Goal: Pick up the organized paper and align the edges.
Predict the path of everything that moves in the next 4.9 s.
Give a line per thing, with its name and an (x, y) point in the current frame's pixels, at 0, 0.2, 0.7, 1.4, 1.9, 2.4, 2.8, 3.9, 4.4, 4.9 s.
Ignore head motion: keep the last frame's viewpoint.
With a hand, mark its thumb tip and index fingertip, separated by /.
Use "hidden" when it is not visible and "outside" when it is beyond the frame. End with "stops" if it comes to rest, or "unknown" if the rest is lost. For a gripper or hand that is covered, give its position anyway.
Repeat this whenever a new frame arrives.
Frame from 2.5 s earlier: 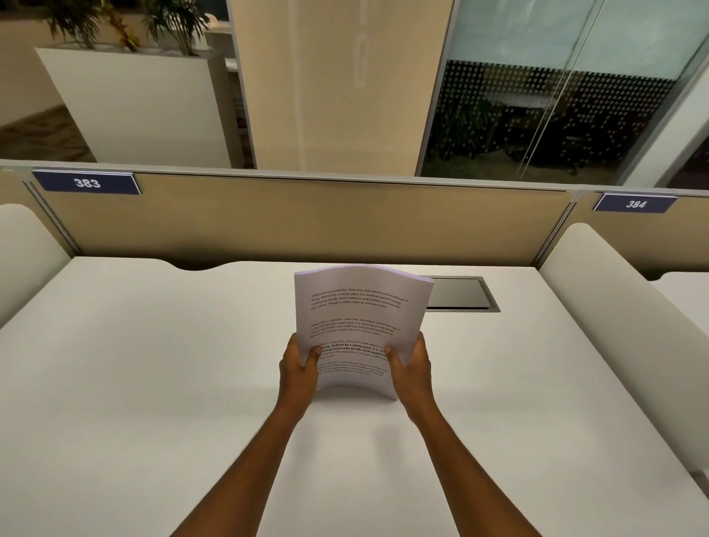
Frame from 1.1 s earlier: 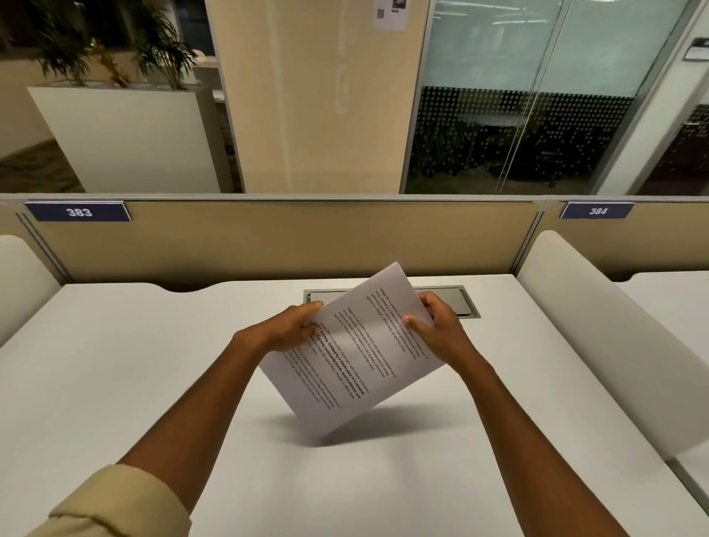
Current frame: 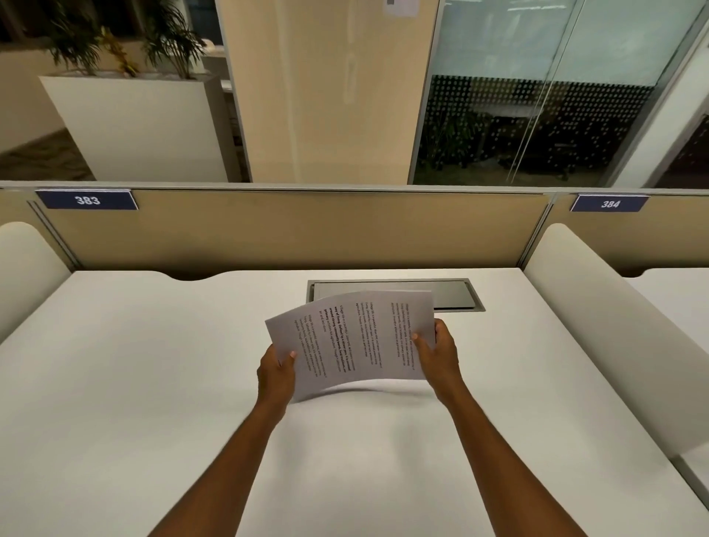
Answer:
stack of printed white paper: (352, 339) (351, 343) (349, 351) (353, 344) (355, 342) (368, 368) (368, 339) (350, 329) stops
left hand: (290, 353)/(292, 342) (284, 353)/(285, 343) (283, 367)/(284, 354) (289, 353)/(292, 349) (292, 334)/(298, 327) (312, 332)/(314, 334) (303, 326)/(305, 328) (301, 344)/(310, 341) (301, 341)/(308, 341) (304, 305)/(310, 309)
right hand: (416, 333)/(418, 324) (413, 344)/(417, 331) (410, 360)/(416, 346) (413, 355)/(417, 346) (414, 334)/(436, 311) (388, 323)/(386, 318) (402, 309)/(403, 309) (394, 336)/(395, 330) (392, 335)/(395, 330) (404, 315)/(420, 302)

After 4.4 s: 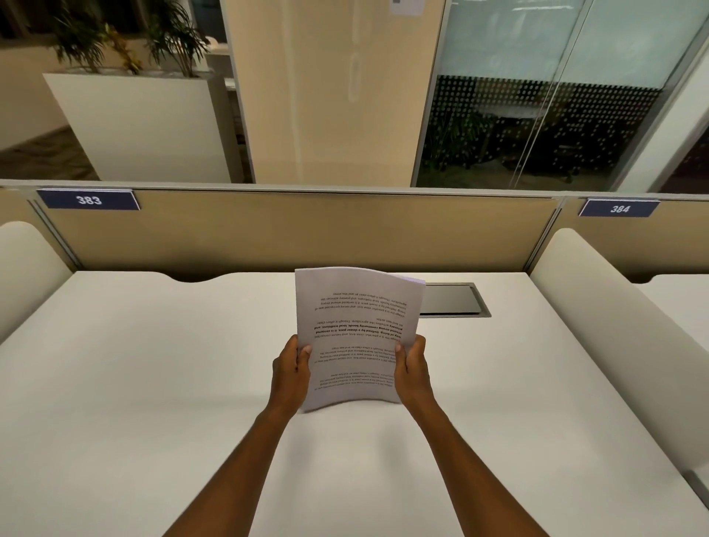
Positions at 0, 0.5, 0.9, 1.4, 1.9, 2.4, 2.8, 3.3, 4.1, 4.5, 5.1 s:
stack of printed white paper: (356, 335) (352, 334) (355, 355) (364, 356) (365, 352) (364, 349) (361, 361) (360, 358) (361, 359) (359, 383) (365, 389)
left hand: (305, 347)/(312, 347) (308, 311)/(314, 315) (323, 312)/(336, 321) (332, 322)/(323, 328) (304, 346)/(305, 334) (301, 344)/(303, 333) (300, 356)/(298, 341) (298, 359)/(298, 344) (309, 345)/(310, 333) (307, 360)/(313, 347) (317, 346)/(329, 340)
right hand: (398, 343)/(401, 337) (410, 323)/(427, 309) (410, 319)/(416, 303) (407, 324)/(410, 319) (420, 334)/(423, 329) (421, 344)/(422, 337) (417, 360)/(420, 349) (416, 361)/(419, 348) (418, 367)/(418, 354) (431, 361)/(445, 334) (402, 353)/(401, 352)

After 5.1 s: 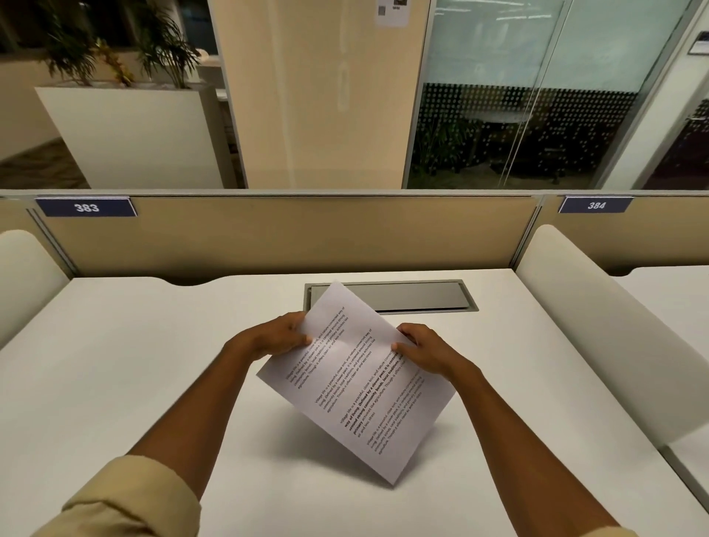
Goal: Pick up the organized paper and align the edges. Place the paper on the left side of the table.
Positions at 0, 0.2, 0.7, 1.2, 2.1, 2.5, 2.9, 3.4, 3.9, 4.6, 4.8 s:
stack of printed white paper: (358, 378) (360, 371) (365, 340) (341, 349) (282, 370) (210, 365) (114, 354) (74, 326) (76, 317) stops
left hand: (311, 338)/(322, 333) (313, 335)/(312, 333) (301, 357)/(303, 350) (294, 364)/(293, 361) (231, 382)/(223, 387) (154, 375)/(149, 377) (59, 357)/(55, 356) (28, 327)/(23, 332) (31, 314)/(29, 316) (29, 319)/(28, 320) (25, 321)/(27, 320)
right hand: (392, 343)/(391, 343) (396, 341)/(397, 343) (405, 343)/(401, 342) (387, 352)/(383, 350) (330, 363)/(328, 358) (260, 356)/(259, 352) (168, 352)/(157, 350) (121, 324)/(115, 321) (113, 309)/(118, 311) (117, 312)/(125, 312) (117, 312)/(125, 313)

